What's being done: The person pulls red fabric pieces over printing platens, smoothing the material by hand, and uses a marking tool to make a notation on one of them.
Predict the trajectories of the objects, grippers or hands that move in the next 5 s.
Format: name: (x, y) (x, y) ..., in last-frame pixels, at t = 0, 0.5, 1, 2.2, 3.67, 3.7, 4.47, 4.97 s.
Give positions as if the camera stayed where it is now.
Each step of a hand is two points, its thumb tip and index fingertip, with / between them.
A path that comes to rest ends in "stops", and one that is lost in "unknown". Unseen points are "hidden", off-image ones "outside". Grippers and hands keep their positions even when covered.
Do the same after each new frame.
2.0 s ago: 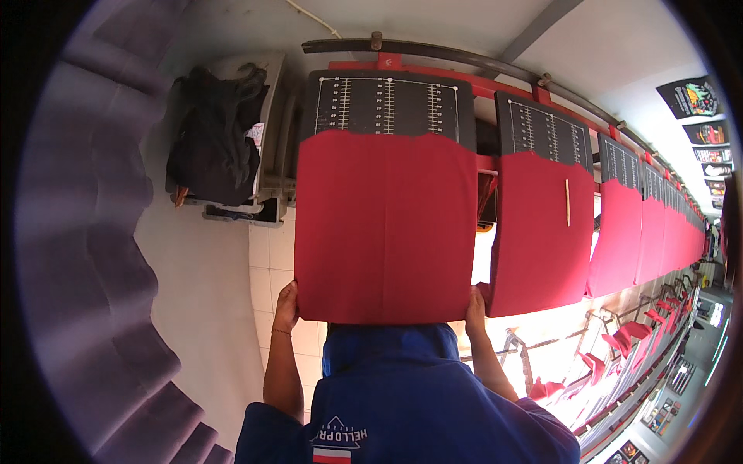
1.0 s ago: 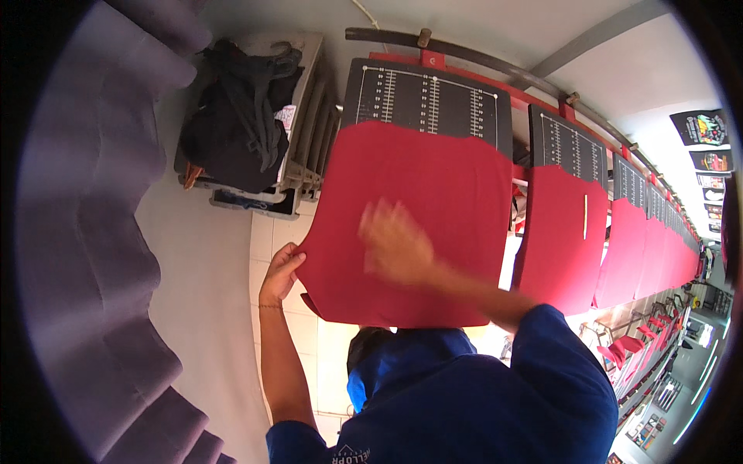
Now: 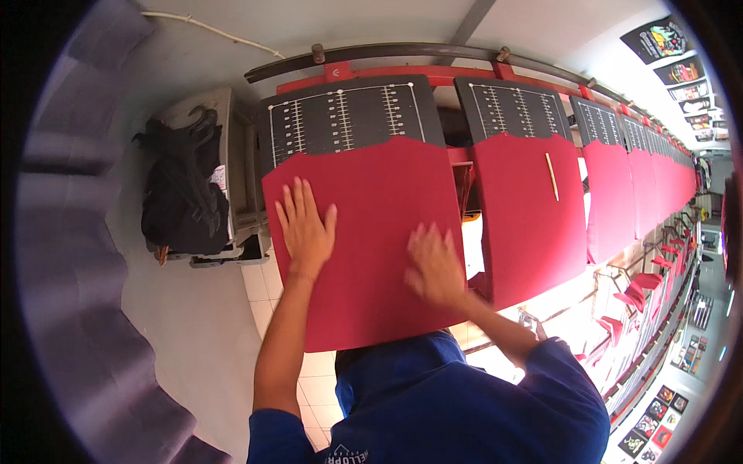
thin wooden marking pencil: (553, 176) (553, 176) (554, 178) (418, 147) (400, 225) (399, 232) (384, 247) hidden
left hand: (331, 206)/(304, 181) (444, 335)/(451, 304) (399, 208)/(375, 181) unknown
right hand: (409, 271)/(414, 236) (422, 189)/(436, 159) (559, 193)/(565, 192) (400, 144)/(404, 145) (398, 249)/(408, 252) (395, 258)/(407, 261) (439, 378)/(437, 378) (446, 425)/(448, 427)

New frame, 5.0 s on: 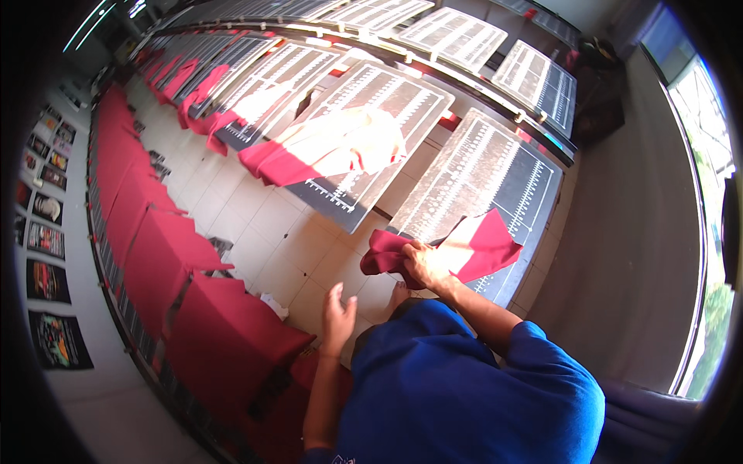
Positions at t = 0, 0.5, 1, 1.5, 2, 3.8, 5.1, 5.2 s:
red fabric shirt panel: (447, 252) (433, 217) (447, 209) (461, 211) (465, 215) (521, 186) (450, 255) (449, 259)
left hand: (352, 302)/(339, 286) (403, 207)/(412, 207) (421, 184)/(436, 186) (419, 220)/(416, 227) (443, 238)/(441, 236) (287, 146)/(290, 149) (332, 278)/(325, 276) (333, 281)/(326, 279)
right hand: (406, 263)/(407, 253) (469, 201)/(473, 188) (435, 249)/(439, 252) (452, 243)/(442, 243) (450, 248)/(445, 245) (613, 360)/(609, 361) (469, 371)/(467, 371) (470, 371)/(469, 371)

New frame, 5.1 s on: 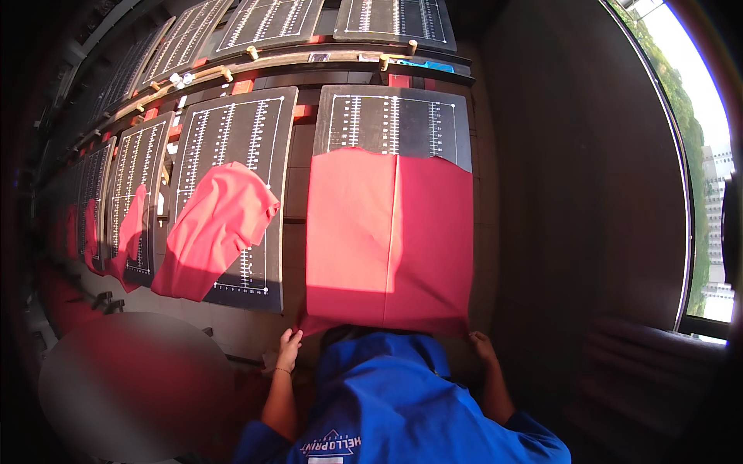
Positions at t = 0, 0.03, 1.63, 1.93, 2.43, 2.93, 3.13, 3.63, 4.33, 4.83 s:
left hand: (300, 330)/(294, 327) (303, 332)/(297, 329) (340, 148)/(330, 139) (292, 245)/(307, 250) (295, 281)/(305, 280) (295, 280)/(303, 280) (296, 284)/(304, 285) (291, 340)/(296, 341) (375, 235)/(357, 205) (446, 296)/(446, 265)
right hand: (470, 335)/(468, 335) (471, 335)/(469, 334) (404, 166)/(407, 144) (480, 227)/(485, 219) (479, 287)/(477, 285) (387, 190)/(393, 157) (375, 320)/(358, 291) (336, 285)/(319, 254) (432, 199)/(448, 175) (438, 166)/(450, 141)

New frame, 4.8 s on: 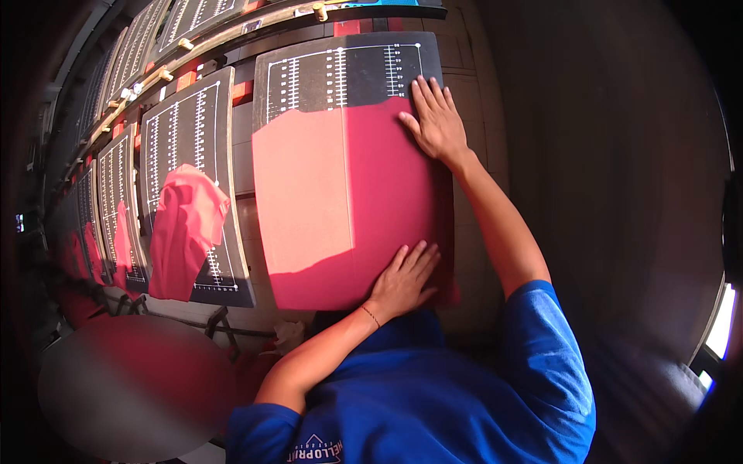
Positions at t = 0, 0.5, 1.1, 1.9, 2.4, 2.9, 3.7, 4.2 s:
red fabric shirt panel: (188, 230) (188, 230) (188, 230) (188, 230) (189, 238) (167, 217) (180, 215) (130, 256)
left hand: (430, 279)/(427, 244) (327, 241)/(311, 214) (215, 301)/(217, 292) (202, 310)/(201, 304) (202, 287)/(197, 285) (126, 233)/(126, 222) (208, 288)/(215, 273) (121, 281)/(120, 277)
right hand: (401, 124)/(415, 90) (357, 255)/(376, 220) (367, 205)/(400, 173) (355, 109)/(392, 80) (370, 330)/(403, 322) (192, 278)/(197, 274) (183, 238)/(182, 233) (115, 278)/(118, 279)

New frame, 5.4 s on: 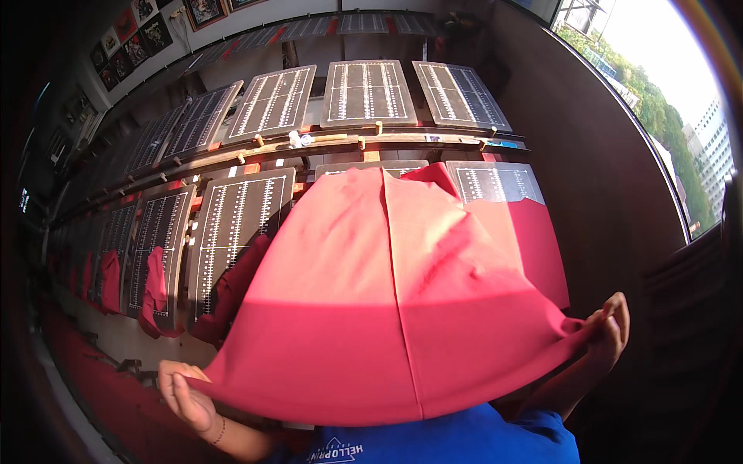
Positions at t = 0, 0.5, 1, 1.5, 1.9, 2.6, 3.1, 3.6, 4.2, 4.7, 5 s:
red fabric shirt panel: (392, 296) (380, 259) (378, 273) (388, 294) (381, 285) (383, 271) stops
left hand: (177, 367)/(189, 371) (310, 308)/(319, 309) (303, 350)/(311, 348) (315, 372)/(316, 373) (303, 245)/(314, 250) (308, 218)/(305, 223) (309, 221)/(303, 224) (309, 332)/(314, 332) (309, 396)/(317, 401) (336, 405)/(344, 408) (339, 374)/(325, 367)
right hand: (611, 319)/(608, 314) (454, 298)/(452, 296) (460, 336)/(448, 340) (468, 359)/(461, 360) (455, 237)/(447, 242) (453, 215)/(454, 218) (450, 214)/(455, 215) (446, 292)/(454, 280) (373, 338)/(357, 313) (340, 307)/(328, 280) (303, 301)/(297, 271)

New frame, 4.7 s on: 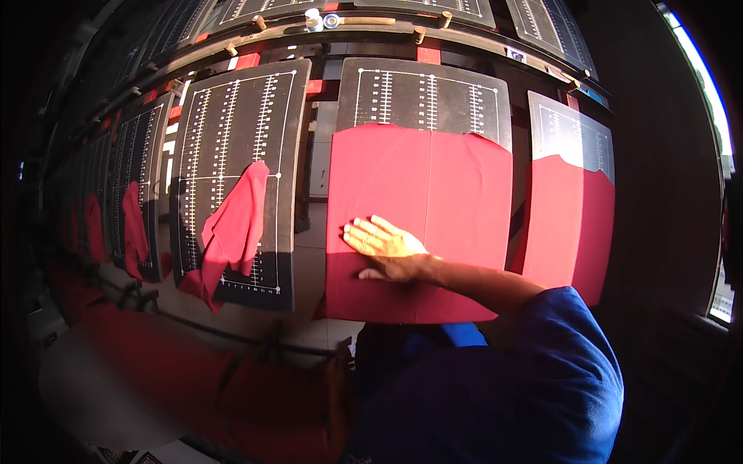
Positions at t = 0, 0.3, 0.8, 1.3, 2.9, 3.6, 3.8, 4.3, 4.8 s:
red fabric shirt panel: (230, 232) (230, 232) (230, 232) (230, 232) (230, 232) (236, 217) (223, 217) (204, 207) (177, 219)
left hand: (340, 356)/(348, 356) (351, 341)/(335, 330) (427, 184)/(414, 152) (454, 307)/(458, 276) (319, 266)/(315, 239) (229, 249)/(230, 246) (189, 166)/(194, 166) (194, 288)/(192, 271) (168, 249)/(177, 241)
right hand: (363, 273)/(350, 233) (313, 257)/(306, 213) (433, 304)/(435, 268) (476, 185)/(495, 159) (436, 154)/(479, 139) (409, 350)/(445, 345) (335, 317)/(354, 305) (206, 265)/(215, 274) (184, 260)/(188, 268)

